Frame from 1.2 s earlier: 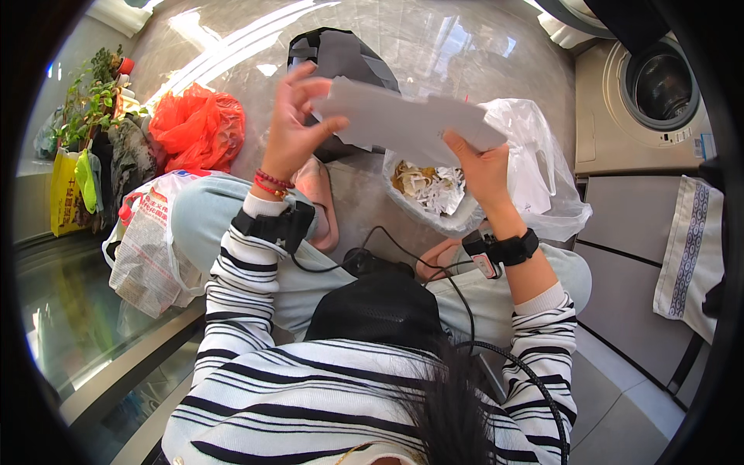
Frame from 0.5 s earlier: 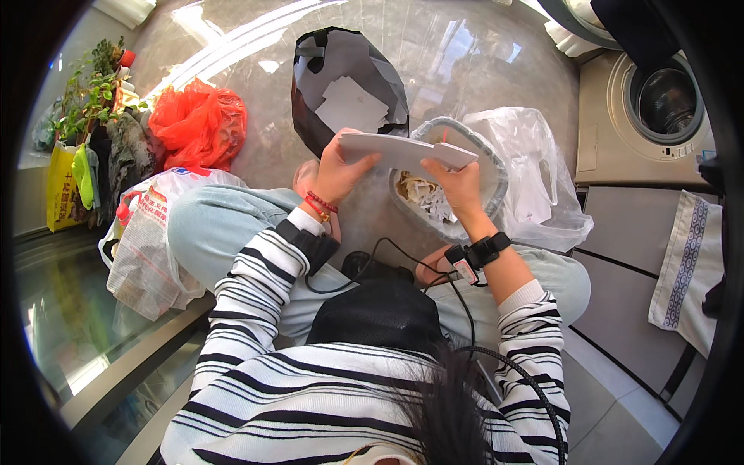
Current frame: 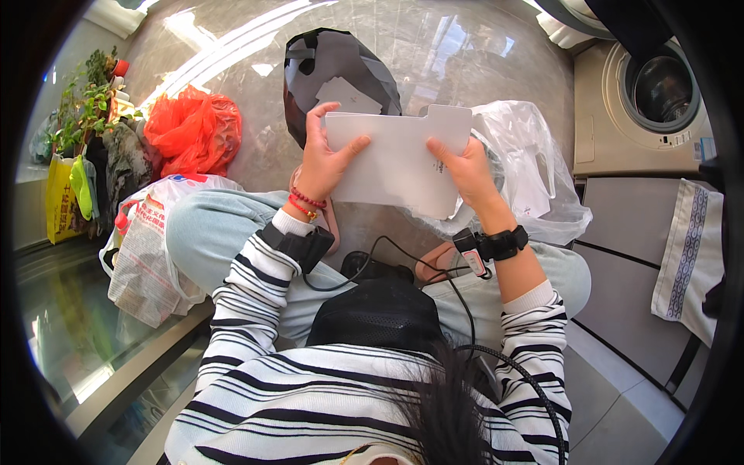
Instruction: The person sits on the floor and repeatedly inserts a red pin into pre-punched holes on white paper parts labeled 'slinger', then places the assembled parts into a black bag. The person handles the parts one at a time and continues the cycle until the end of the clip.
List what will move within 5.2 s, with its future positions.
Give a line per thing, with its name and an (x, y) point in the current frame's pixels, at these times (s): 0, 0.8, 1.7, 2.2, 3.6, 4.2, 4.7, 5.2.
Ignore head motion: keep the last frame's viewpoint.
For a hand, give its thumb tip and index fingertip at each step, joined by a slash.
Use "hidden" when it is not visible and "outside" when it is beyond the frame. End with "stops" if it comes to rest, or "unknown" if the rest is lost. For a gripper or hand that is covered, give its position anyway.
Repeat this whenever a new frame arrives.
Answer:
white 'slinger' paper card: (398, 159) (396, 152) (413, 130) (422, 133) (363, 71) (351, 124) (337, 133) (343, 137)
black bag with gray lining: (339, 77) (339, 77) (339, 77) (339, 77) (304, 92) (306, 72) (319, 69) (322, 71)
left hand: (367, 137)/(347, 107) (364, 154)/(353, 136) (376, 135)/(381, 121) (387, 141)/(389, 126) (349, 167)/(343, 150) stops
right hand: (429, 141)/(422, 141) (409, 158)/(412, 153) (456, 118)/(442, 127) (435, 120)/(435, 120) (398, 64)/(407, 67) (383, 120)/(391, 117) (352, 112)/(357, 108) (367, 121)/(379, 121)

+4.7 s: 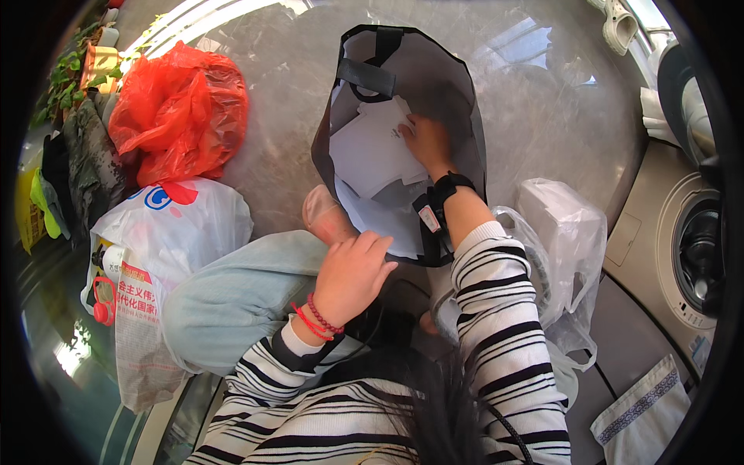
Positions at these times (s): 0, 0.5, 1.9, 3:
right hand: (402, 127)/(409, 121) (417, 143)/(430, 145) (404, 131)/(415, 126) (397, 140)/(409, 132)

